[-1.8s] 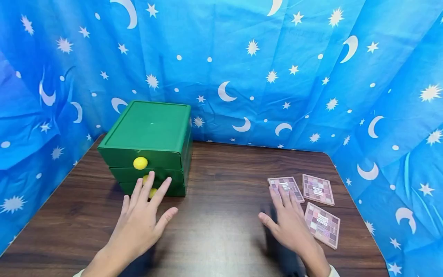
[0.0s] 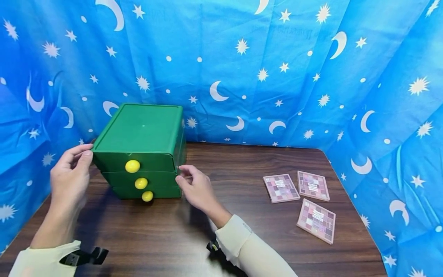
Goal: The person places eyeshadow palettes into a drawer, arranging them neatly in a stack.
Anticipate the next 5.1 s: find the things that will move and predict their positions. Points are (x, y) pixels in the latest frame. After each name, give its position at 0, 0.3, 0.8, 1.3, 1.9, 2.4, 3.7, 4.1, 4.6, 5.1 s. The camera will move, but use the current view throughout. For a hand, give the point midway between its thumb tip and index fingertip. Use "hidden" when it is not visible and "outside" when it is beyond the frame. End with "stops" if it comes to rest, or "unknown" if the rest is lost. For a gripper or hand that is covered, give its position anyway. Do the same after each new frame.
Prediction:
green three-drawer cabinet: (140, 149) (140, 149) (140, 149) (141, 148) (155, 150) (171, 151) (217, 153) (229, 153) stops
green drawer with yellow knob: (134, 162) (134, 162) (134, 163) (136, 162) (152, 163) (169, 164) (216, 167) (228, 168) stops
left hand: (85, 148) (85, 147) (85, 147) (88, 148) (105, 149) (123, 149) (174, 152) (186, 152) stops
right hand: (170, 171) (168, 169) (169, 169) (170, 167) (183, 166) (198, 168) (239, 171) (249, 173) (251, 168) (217, 170)

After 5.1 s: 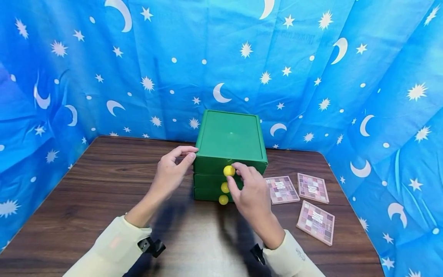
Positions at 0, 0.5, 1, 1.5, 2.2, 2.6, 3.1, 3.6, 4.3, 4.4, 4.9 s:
green drawer with yellow knob: (230, 167) (230, 167) (230, 174) (229, 185) (229, 190) stops
pink eyeshadow palette: (316, 222) (316, 222) (316, 222) (316, 222) (316, 222) (316, 222) (316, 222) (315, 222) (314, 219) (312, 215) (300, 193)
right hand: (221, 170) (218, 170) (218, 183) (219, 204) (221, 216) (267, 188) (286, 201) (295, 221) (298, 217) (297, 214) (283, 194)

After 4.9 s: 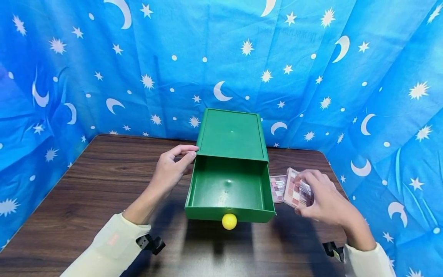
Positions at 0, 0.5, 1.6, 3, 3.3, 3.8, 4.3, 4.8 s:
pink eyeshadow palette: (300, 192) (272, 175) (237, 191) stops
pink eyeshadow palette: (281, 189) hidden hidden (284, 188) (283, 188) (284, 188) (286, 187) (289, 180)
right hand: (284, 193) (256, 178) (234, 172) (267, 187) (266, 188) (267, 190) (268, 186) (275, 178)

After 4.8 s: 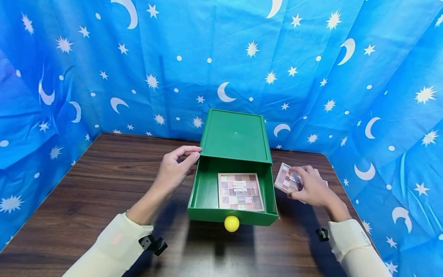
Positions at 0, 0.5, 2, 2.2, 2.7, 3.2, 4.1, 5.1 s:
pink eyeshadow palette: (291, 182) (299, 166) (247, 188) (245, 195) stops
right hand: (278, 180) (288, 165) (237, 184) (242, 178) (267, 163) (287, 168) (301, 185) (300, 185)

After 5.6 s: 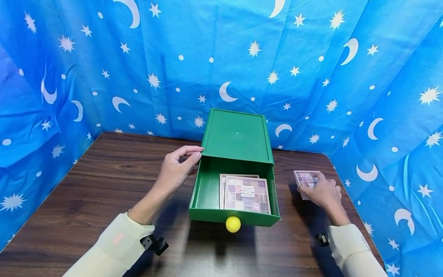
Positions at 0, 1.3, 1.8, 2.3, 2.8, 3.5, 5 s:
green drawer with yellow knob: (235, 192) (235, 192) (235, 192) (235, 192) (235, 192) (234, 192) (235, 181)
pink eyeshadow palette: (309, 185) (281, 173) (262, 181) (248, 192) stops
right hand: (295, 180) (268, 172) (249, 185) (245, 184) (245, 193) (225, 215) (224, 202)

